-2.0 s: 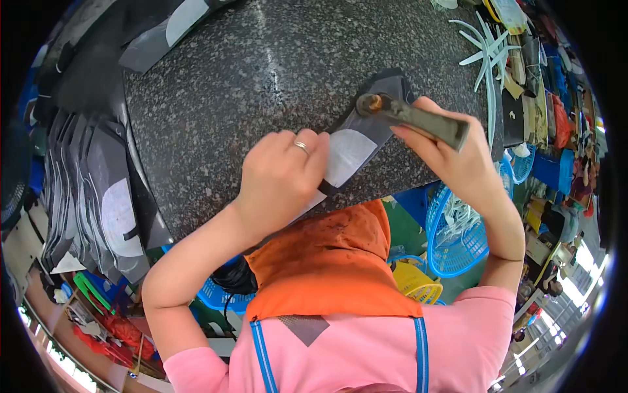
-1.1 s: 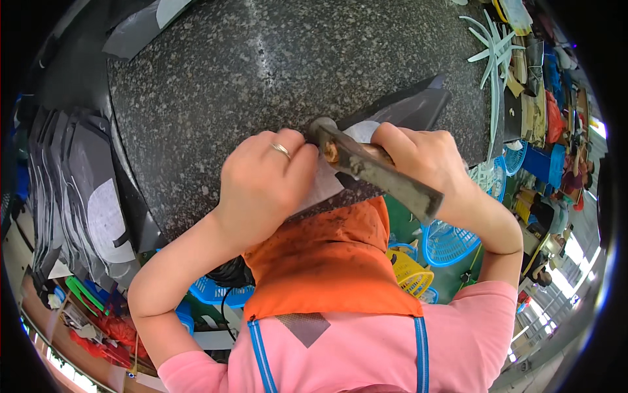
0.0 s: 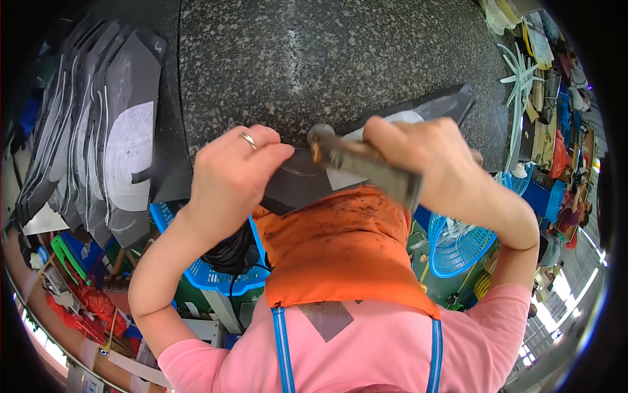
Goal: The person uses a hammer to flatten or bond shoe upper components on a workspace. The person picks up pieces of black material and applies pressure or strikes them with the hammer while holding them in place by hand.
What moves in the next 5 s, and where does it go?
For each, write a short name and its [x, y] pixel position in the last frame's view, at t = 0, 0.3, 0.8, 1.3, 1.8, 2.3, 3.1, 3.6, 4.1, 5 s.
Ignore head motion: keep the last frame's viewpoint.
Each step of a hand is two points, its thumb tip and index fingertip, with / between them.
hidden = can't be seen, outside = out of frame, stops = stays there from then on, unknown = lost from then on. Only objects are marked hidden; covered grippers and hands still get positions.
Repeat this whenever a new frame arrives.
hammer with wooden handle: [361, 162] [345, 164] [399, 108] [496, 94] [465, 107] [192, 57] [270, 140] [433, 132] [453, 127] [454, 128]
black shoe upper with white patch: [363, 152] [360, 158] [369, 146] [388, 58] outside stops
black shoe upper with white patch: [129, 147] [129, 147] [129, 147] [129, 147] [129, 147] [129, 147] [184, 229] [341, 183] [338, 156] [349, 164]
left hand: [281, 169]/[291, 155] [261, 167]/[262, 160] [335, 188]/[340, 124] [385, 62]/[391, 15] [237, 11]/outside [108, 82]/[96, 54] [168, 101]/[155, 69] [391, 135]/[382, 126] [377, 119]/[393, 108] [363, 120]/[352, 118]
right hand: [358, 168]/[383, 150] [342, 168]/[371, 150] [382, 124]/[391, 102] [475, 97]/[474, 93] [438, 109]/[446, 98] [178, 66]/[177, 51] [276, 147]/[266, 125] [428, 146]/[437, 126] [448, 137]/[451, 123] [441, 134]/[449, 126]

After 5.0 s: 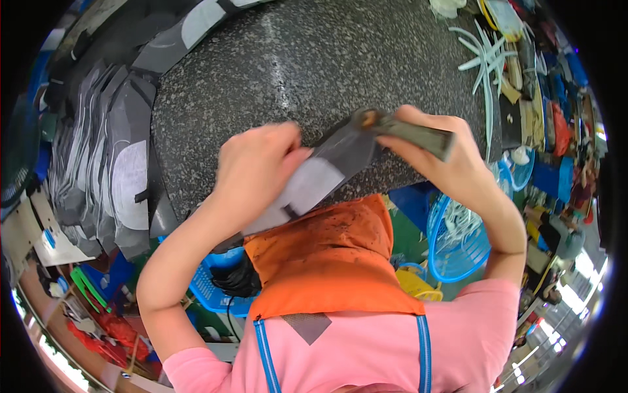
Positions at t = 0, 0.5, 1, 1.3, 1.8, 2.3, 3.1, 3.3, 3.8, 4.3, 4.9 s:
hammer with wooden handle: [404, 133] [397, 131] [396, 129] [360, 163] [328, 163] [297, 182] [345, 24] [358, 22] stops
black shoe upper with white patch: [294, 192] [329, 169] [335, 161] [331, 162] [320, 174] [313, 179] [310, 162] [310, 161] [316, 157] outside outside
left hand: [309, 146]/[297, 147] [316, 147]/[327, 129] [302, 148]/[311, 137] [288, 156]/[295, 149] [251, 186]/[258, 176] [231, 195]/[227, 187] [316, 206]/[317, 159] [320, 179]/[320, 145] [319, 175]/[310, 157] [172, 36]/outside [201, 90]/[179, 52]
right hand: [385, 144]/[396, 133] [388, 137]/[394, 129] [377, 145]/[388, 134] [351, 161]/[368, 149] [315, 179]/[329, 160] [300, 181]/[299, 168] [326, 28]/[320, 12] [350, 88]/[348, 72] [336, 151]/[339, 144] [409, 142]/[412, 148] [353, 244]/[352, 233]

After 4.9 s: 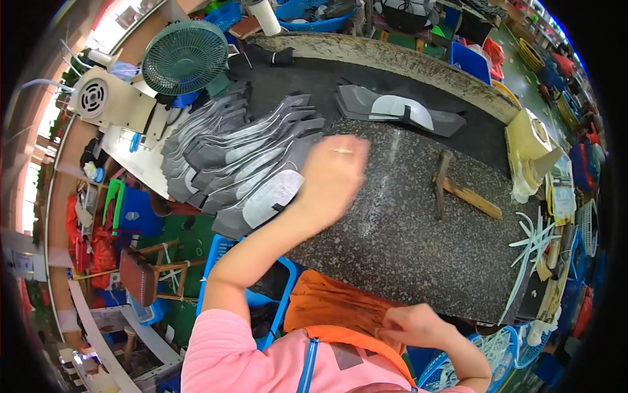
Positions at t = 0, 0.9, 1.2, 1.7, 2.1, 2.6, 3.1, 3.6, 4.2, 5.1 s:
hammer with wooden handle: [463, 194] [463, 194] [463, 194] [463, 194] [463, 194] [463, 194] [463, 241] [442, 267] [411, 267] [456, 262]
black shoe upper with white patch: [272, 196] [292, 187] [296, 185] [277, 201] [284, 224] [359, 256] [360, 261] [354, 254] [374, 272] [414, 264]
left hand: [358, 175]/[366, 143] [293, 179]/[283, 164] [295, 177]/[285, 165] [265, 179]/[268, 165] [270, 176]/[274, 162] [330, 238]/[328, 232] [392, 256]/[392, 244] [392, 254]/[402, 251] [375, 260]/[377, 254] [404, 256]/[412, 252]
right hand: [382, 334]/[386, 327] [302, 169]/[307, 164] [301, 163]/[305, 157] [280, 199]/[279, 180] [280, 234]/[286, 215] [425, 225]/[434, 220] [460, 248]/[467, 233] [439, 277]/[451, 267] [418, 271]/[431, 266] [446, 275]/[455, 271]

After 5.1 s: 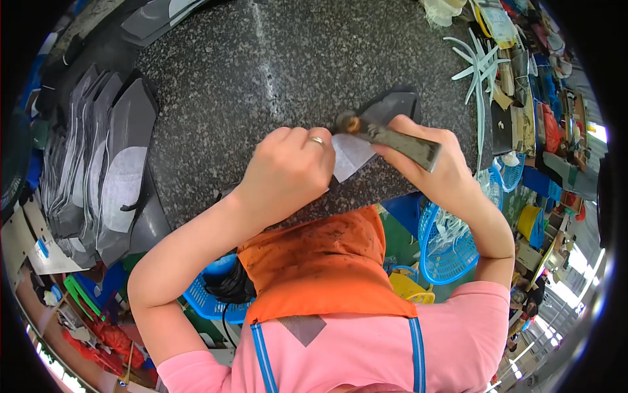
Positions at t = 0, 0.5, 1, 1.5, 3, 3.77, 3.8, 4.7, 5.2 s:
hammer with wooden handle: [388, 140] [358, 161] [307, 178] [258, 219] [285, 117] [392, 174] [392, 171] [343, 174] [397, 131]
black shoe upper with white patch: [329, 165] [324, 174] [303, 187] [286, 197] outside stops
black shoe upper with white patch: [124, 182] [124, 182] [124, 182] [124, 182] [133, 179] [259, 193] [263, 191] [281, 208] [289, 191]
left hand: [311, 159]/[318, 149] [286, 167]/[297, 153] [255, 186]/[261, 180] [225, 211]/[225, 203] [144, 161]/[124, 152] [316, 159]/[315, 146] [316, 155]/[316, 143] [279, 183]/[284, 173] [289, 160]/[275, 155]
right hand: [382, 156]/[391, 145] [367, 165]/[371, 150] [324, 188]/[329, 168] [289, 210]/[283, 189] [285, 130]/[287, 113] [395, 170]/[399, 150] [395, 170]/[399, 152] [344, 169]/[359, 155] [387, 142]/[393, 130]

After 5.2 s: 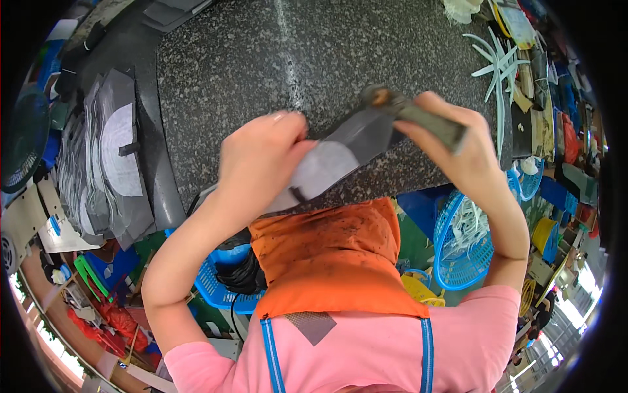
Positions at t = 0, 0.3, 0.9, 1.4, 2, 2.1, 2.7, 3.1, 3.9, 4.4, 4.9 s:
hammer with wooden handle: [414, 116] [431, 139] [427, 135] [396, 146] [377, 154] [369, 169] [316, 185] [366, 158] [331, 169] [372, 88] [430, 55]
black shoe upper with white patch: [304, 177] [329, 160] [331, 163] [324, 174] [319, 181] [321, 180] [302, 191] [346, 151] [337, 162] [341, 149] outside
left hand: [306, 146]/[292, 141] [336, 129]/[329, 116] [326, 142]/[336, 120] [300, 166]/[317, 146] [294, 176]/[299, 161] [289, 173]/[292, 160] [252, 203]/[249, 199] [291, 162]/[289, 156] [251, 188]/[254, 177] [276, 201]/[264, 163] [200, 7]/outside
right hand: [405, 131]/[411, 119] [429, 144]/[433, 136] [421, 139]/[435, 132] [386, 143]/[400, 133] [368, 167]/[379, 150] [353, 173]/[367, 155] [306, 187]/[320, 174] [370, 160]/[365, 146] [319, 178]/[340, 164] [358, 92]/[362, 73] [464, 73]/[476, 57]

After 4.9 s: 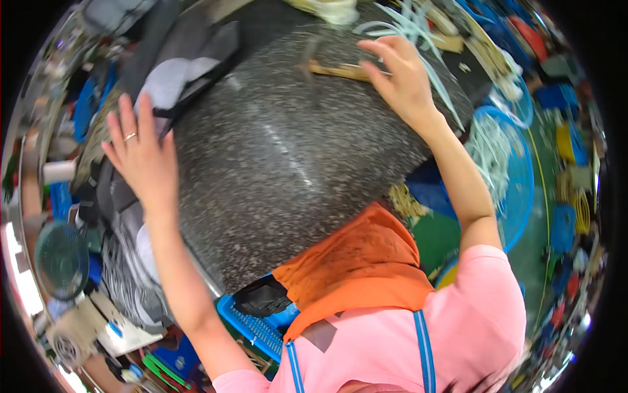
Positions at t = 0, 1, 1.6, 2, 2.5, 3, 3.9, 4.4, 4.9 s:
hammer with wooden handle: [348, 71] [352, 72] [352, 72] [352, 72] [352, 72] [351, 71] [360, 172] [339, 189] [358, 141]
black shoe upper with white patch: [147, 246] [167, 248] [174, 271] [170, 272] [276, 268] [267, 235] [269, 239] [287, 245] [310, 210]
left hand: [167, 134]/[150, 97] [160, 241]/[151, 252] [160, 283]/[153, 272] [162, 300]/[161, 295] [257, 279]/[262, 268] [248, 210]/[240, 205] [302, 205]/[301, 193] [287, 218]/[287, 208] [302, 176]/[293, 173]
right hand: [376, 67]/[374, 48] [460, 129]/[456, 125] [455, 135]/[454, 129] [463, 132]/[455, 131] [451, 154]/[455, 155] [353, 75]/[342, 56] [360, 183]/[363, 166] [340, 193]/[342, 172] [351, 157]/[363, 138]

